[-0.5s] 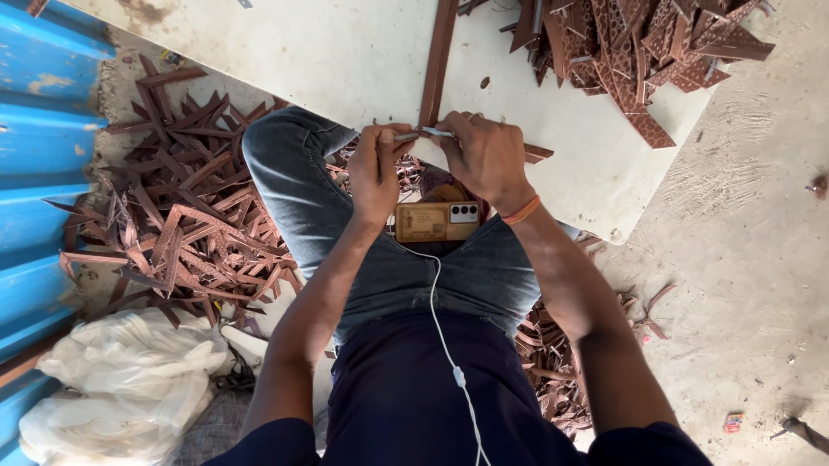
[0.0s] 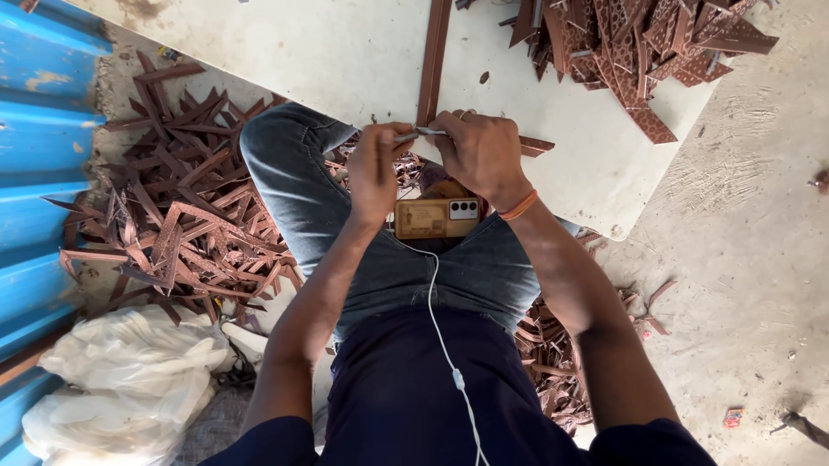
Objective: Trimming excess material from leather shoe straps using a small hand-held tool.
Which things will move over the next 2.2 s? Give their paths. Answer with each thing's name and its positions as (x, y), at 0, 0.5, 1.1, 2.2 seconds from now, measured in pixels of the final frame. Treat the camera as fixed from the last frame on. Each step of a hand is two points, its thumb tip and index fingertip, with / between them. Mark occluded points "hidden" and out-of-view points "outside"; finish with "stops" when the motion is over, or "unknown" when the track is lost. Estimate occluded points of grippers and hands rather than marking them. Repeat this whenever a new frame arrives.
small thread snips: (438, 132) (464, 140) (543, 138) (482, 145)
brown V-shaped leather strap: hidden hidden outside (449, 80)
left hand: (383, 135)/(396, 132) (297, 171)/(312, 173) (441, 177)/(438, 176) (463, 175)/(455, 163)
right hand: (430, 137)/(439, 130) (452, 147)/(465, 127) (532, 131)/(527, 121) (478, 148)/(467, 123)

